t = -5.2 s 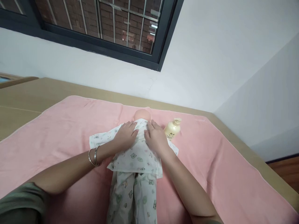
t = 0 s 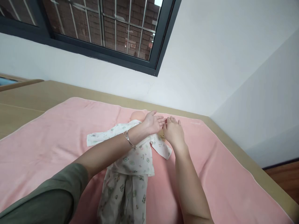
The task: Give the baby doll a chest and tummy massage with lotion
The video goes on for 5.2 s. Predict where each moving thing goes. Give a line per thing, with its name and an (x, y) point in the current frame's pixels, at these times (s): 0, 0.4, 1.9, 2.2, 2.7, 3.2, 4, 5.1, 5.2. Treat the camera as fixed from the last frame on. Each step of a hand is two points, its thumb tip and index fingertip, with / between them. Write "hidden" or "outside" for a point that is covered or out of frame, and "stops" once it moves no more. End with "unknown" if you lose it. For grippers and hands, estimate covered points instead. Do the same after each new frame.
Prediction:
left hand: (157, 111)/(163, 117) (144, 121)/(148, 123) (128, 118)/(136, 115) (135, 133)/(142, 125) (126, 125)/(143, 122) unknown
right hand: (167, 123)/(167, 119) (162, 117)/(163, 124) (127, 134)/(129, 116) (127, 138)/(128, 118) (112, 162)/(126, 127) (134, 132)/(131, 117) (133, 131)/(139, 122) (131, 135)/(131, 126) (131, 134)/(129, 126)

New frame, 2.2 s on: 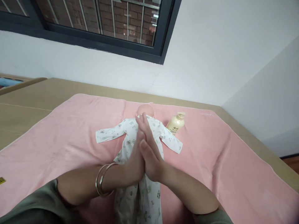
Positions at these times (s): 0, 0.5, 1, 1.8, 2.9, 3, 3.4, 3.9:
baby doll in white patterned pajamas: (140, 159) (140, 159) (140, 159) (142, 151) stops
left hand: (147, 130)/(153, 120) (137, 122)/(154, 117) unknown
right hand: (140, 138)/(138, 113) (126, 165)/(139, 126) (145, 128)/(140, 113) (141, 126)/(147, 116) (140, 130)/(139, 120) (140, 129)/(137, 121) (144, 126)/(147, 118) (148, 122)/(151, 117)

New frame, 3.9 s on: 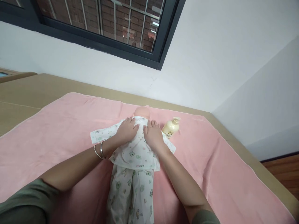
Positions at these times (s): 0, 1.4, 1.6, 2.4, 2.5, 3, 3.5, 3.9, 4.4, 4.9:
left hand: (138, 125)/(136, 120) (138, 130)/(139, 124) (137, 125)/(138, 125) (139, 129)/(139, 122) (140, 131)/(140, 124) (137, 124)/(137, 120) (138, 128)/(138, 121) (137, 126)/(136, 120) (136, 125)/(137, 121) (137, 127)/(138, 122)
right hand: (144, 126)/(147, 120) (142, 126)/(146, 119) (140, 131)/(144, 123) (144, 126)/(146, 121) (145, 124)/(147, 120) (141, 128)/(143, 121) (143, 125)/(146, 119) (140, 130)/(143, 123) (140, 130)/(143, 124) (142, 129)/(144, 123)

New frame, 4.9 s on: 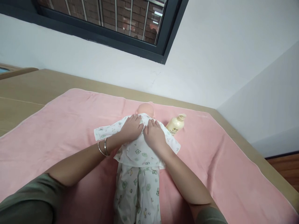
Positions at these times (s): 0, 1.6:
right hand: (146, 126)/(148, 120) (143, 125)/(142, 117)

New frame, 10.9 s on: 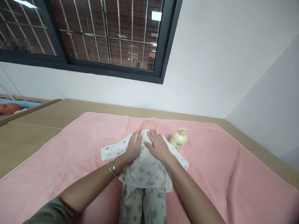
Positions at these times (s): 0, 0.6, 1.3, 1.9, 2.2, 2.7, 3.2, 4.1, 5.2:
left hand: (141, 134)/(142, 129) (144, 139)/(142, 131) (145, 138)/(142, 136) (144, 140)/(143, 136) (145, 138)/(143, 138) (145, 141)/(143, 134) (143, 137)/(142, 132) (147, 148)/(149, 140) (145, 140)/(145, 134)
right hand: (144, 141)/(147, 132) (150, 140)/(155, 134) (148, 142)/(152, 135) (149, 141)/(153, 135) (149, 140)/(152, 134) (148, 140)/(151, 132) (146, 144)/(149, 135) (150, 137)/(153, 132) (149, 139)/(151, 132)

